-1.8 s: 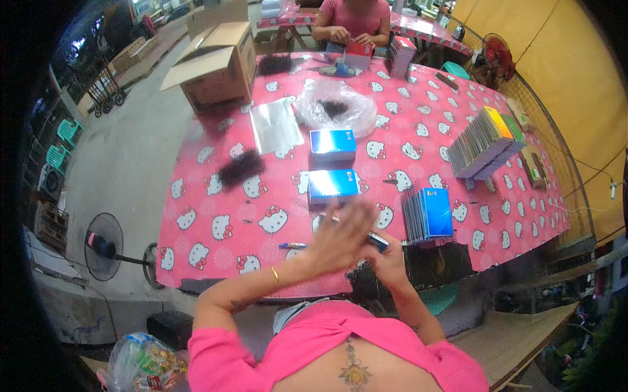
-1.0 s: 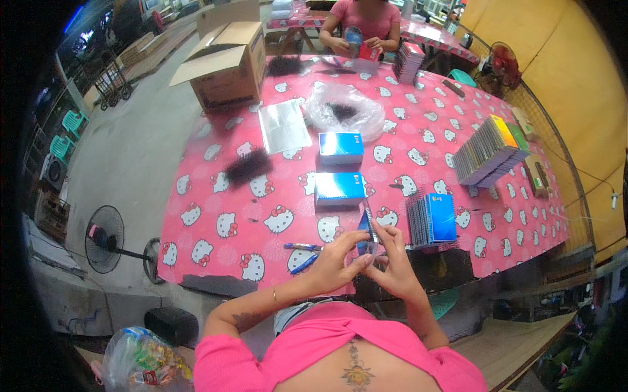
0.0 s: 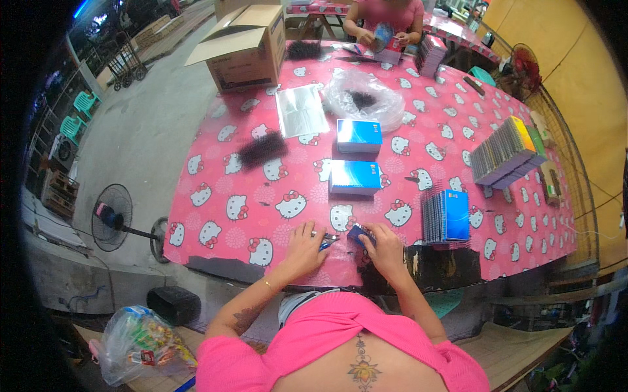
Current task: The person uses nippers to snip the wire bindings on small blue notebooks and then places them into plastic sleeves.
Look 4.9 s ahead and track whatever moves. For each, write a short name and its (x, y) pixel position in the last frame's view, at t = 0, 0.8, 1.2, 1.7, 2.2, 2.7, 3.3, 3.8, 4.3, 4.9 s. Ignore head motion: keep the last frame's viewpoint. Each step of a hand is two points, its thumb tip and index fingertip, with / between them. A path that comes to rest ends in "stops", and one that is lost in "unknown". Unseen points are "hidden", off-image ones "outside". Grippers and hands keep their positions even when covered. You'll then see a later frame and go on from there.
small blue notebook: (360, 236) (357, 243) (358, 240) (396, 264) (457, 216) (471, 220) (462, 220) (451, 215) (457, 216) (457, 216)
small blue notebook: (355, 174) (355, 174) (355, 174) (355, 174) (355, 174) (355, 174) (355, 174) (355, 174) (352, 174) (372, 237)
blue-handled nippers: (326, 240) (339, 238) (296, 234) stops
left hand: (328, 242)/(327, 226) (341, 243)/(343, 231) (343, 234)/(346, 223) (375, 250)/(382, 240) (443, 231)/(441, 211) (457, 219)/(452, 197) (459, 194)/(448, 183) (446, 210)/(433, 204) (346, 193)/(351, 179) (335, 194)/(336, 182)
right hand: (365, 234)/(368, 228) (364, 234)/(366, 229) (364, 235)/(367, 229) (429, 240)/(432, 229) (460, 231)/(462, 220) (471, 237)/(475, 228) (443, 244)/(441, 246) (458, 205)/(447, 199) (485, 214)/(486, 201) (378, 247)/(383, 232)

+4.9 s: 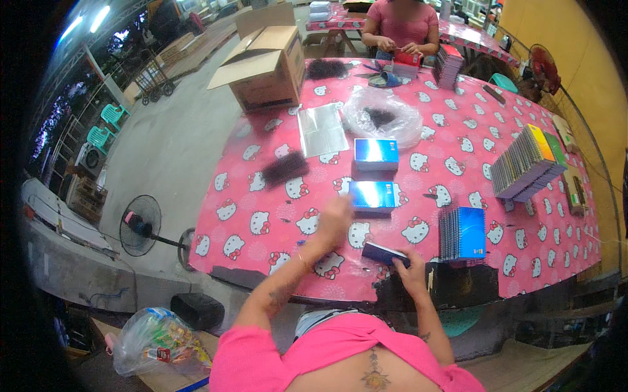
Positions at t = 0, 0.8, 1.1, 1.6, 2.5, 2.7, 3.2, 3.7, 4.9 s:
black spiral wire coil: hidden hidden hidden (338, 226) (340, 226) (342, 226) (344, 215) (336, 213) (358, 224)
left hand: (349, 213)/(349, 201) (345, 234)/(344, 221) (345, 224)/(345, 208) (349, 234)/(352, 223) (355, 238)/(355, 229) (357, 237)/(353, 231) (371, 249)/(361, 213) (361, 229)/(359, 225) (375, 247)/(374, 203)
right hand: (392, 264)/(398, 249) (386, 256)/(387, 247) (388, 254)/(390, 248) (389, 250)/(393, 239) (387, 253)/(388, 242) (387, 253)/(386, 242) (388, 246)/(389, 238) (389, 249)/(390, 239) (380, 252)/(381, 239)

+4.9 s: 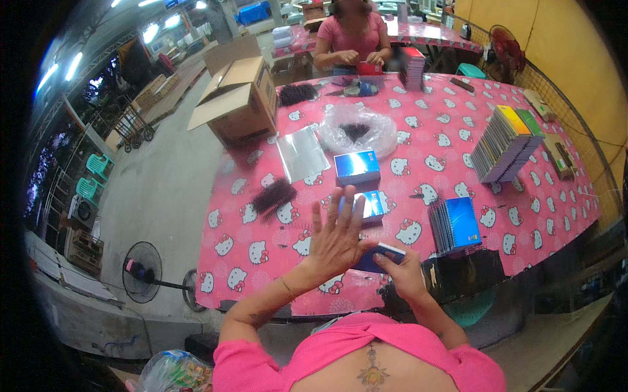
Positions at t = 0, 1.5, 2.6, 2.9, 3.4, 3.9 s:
small blue notebook: (378, 258) (382, 257) (377, 261) (382, 258) (373, 247) (378, 239)
black spiral wire coil: (351, 235) (369, 248) (367, 255) (378, 252) (374, 238) (379, 235)
left hand: (372, 254)/(362, 213) (378, 255)/(379, 243) (371, 262)/(372, 254) (384, 272)/(382, 238) (394, 285)/(388, 240) (381, 268)/(373, 242)
right hand: (377, 258)/(375, 245) (379, 263)/(375, 248) (388, 259)/(384, 249) (384, 262)/(379, 252) (385, 255)/(381, 244) (370, 275)/(382, 241)

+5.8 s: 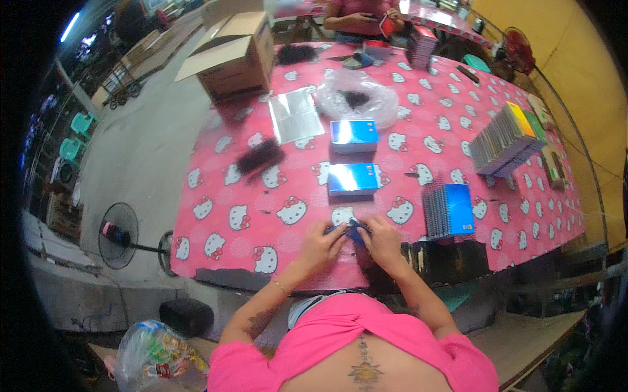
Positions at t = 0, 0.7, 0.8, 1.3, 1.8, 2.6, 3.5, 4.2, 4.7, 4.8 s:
small blue notebook: (356, 232) (455, 206) stops
small blue notebook: (352, 177) (352, 177) (352, 177) (369, 205) (370, 234) (364, 233) (373, 237) (375, 241) (384, 235) (382, 231)
blue-handled nippers: (339, 231) (299, 237) stops
black spiral wire coil: (356, 224) (443, 207) stops
black spiral wire coil: hidden hidden hidden hidden hidden (323, 226) (327, 227) (332, 220) (333, 201) (348, 199)
left hand: (338, 236)/(342, 227) (330, 224)/(331, 210) (338, 215)/(339, 200) (354, 215)/(361, 204) (326, 214)/(325, 193) (332, 229)/(333, 222) (341, 233)/(343, 221) (348, 231)/(348, 221) (367, 244)/(356, 203) (367, 256)/(354, 213)
right hand: (362, 228)/(364, 221) (467, 202)/(476, 194) (466, 203)/(475, 195) (402, 229)/(411, 214) (374, 237)/(377, 230) (369, 239)/(369, 231) (381, 243)/(378, 233) (382, 245)/(382, 233) (386, 238)/(388, 224) (385, 236)/(388, 223)

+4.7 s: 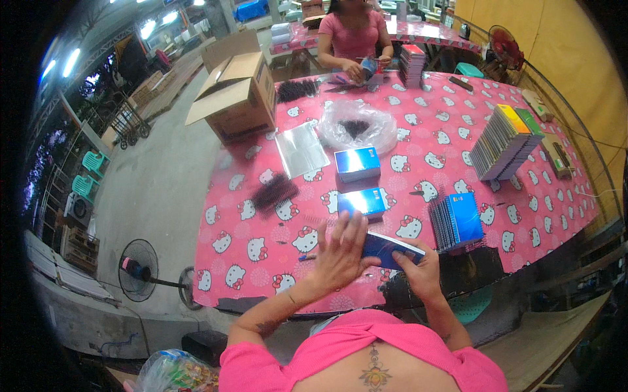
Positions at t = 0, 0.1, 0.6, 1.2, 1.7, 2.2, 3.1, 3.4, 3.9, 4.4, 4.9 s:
small blue notebook: (391, 251) (389, 247) (397, 249) (397, 234) (388, 230) (393, 236) (370, 250) (369, 253) (368, 254) (392, 251) (442, 216)
blue-handled nippers: (309, 259) (309, 259) (309, 259) (309, 259) (309, 259) (309, 259) (309, 259) (317, 255) (355, 263) (324, 258) (316, 260)
black spiral wire coil: (343, 225) (357, 222) (378, 227) (403, 224) (396, 220) (402, 227) (372, 247) (373, 247) (371, 247) (402, 244) (441, 210)
left hand: (378, 262)/(364, 225) (379, 273)/(363, 234) (387, 268)/(383, 228) (400, 275)/(401, 231) (408, 271)/(411, 226) (396, 261)/(393, 230) (365, 255)/(365, 244) (328, 265)/(327, 251) (350, 261)/(361, 263) (329, 268)/(326, 256) (396, 232)/(401, 209)
right hand: (395, 254)/(396, 242) (394, 253)/(396, 241) (395, 251)/(396, 239) (400, 247)/(399, 237) (401, 242)/(399, 228) (385, 264)/(401, 225) (373, 253)/(372, 241) (374, 248)/(373, 242) (372, 248)/(373, 243) (403, 247)/(405, 234) (459, 219)/(457, 198)

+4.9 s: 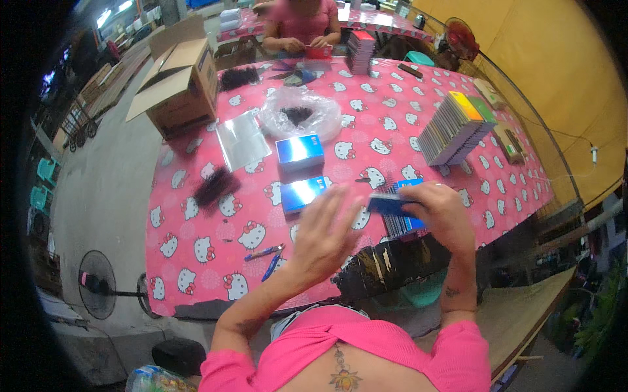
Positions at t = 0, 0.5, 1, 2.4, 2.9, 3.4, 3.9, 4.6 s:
small blue notebook: (392, 205) (419, 197) (410, 203) (416, 202) stops
small blue notebook: (304, 193) (304, 193) (304, 193) (332, 250) (328, 248) (330, 248) (338, 244) (345, 223)
black spiral wire coil: (391, 197) (408, 199) (399, 206) stops
black spiral wire coil: hidden hidden hidden (218, 190) (286, 251) (287, 247) (303, 249) (310, 224)
left hand: (344, 223)/(347, 199) (416, 218)/(412, 197) (365, 215)/(360, 200) (234, 198)/(229, 193) (295, 251)/(294, 244) (297, 247)/(296, 239) (312, 254)/(311, 241) (341, 254)/(322, 221)
right hand: (411, 207)/(407, 186) (429, 201)/(435, 185) (420, 207)/(428, 194) (336, 254)/(335, 245) (334, 249)/(331, 241) (335, 251)/(332, 243) (346, 248)/(343, 239) (350, 230)/(350, 220)

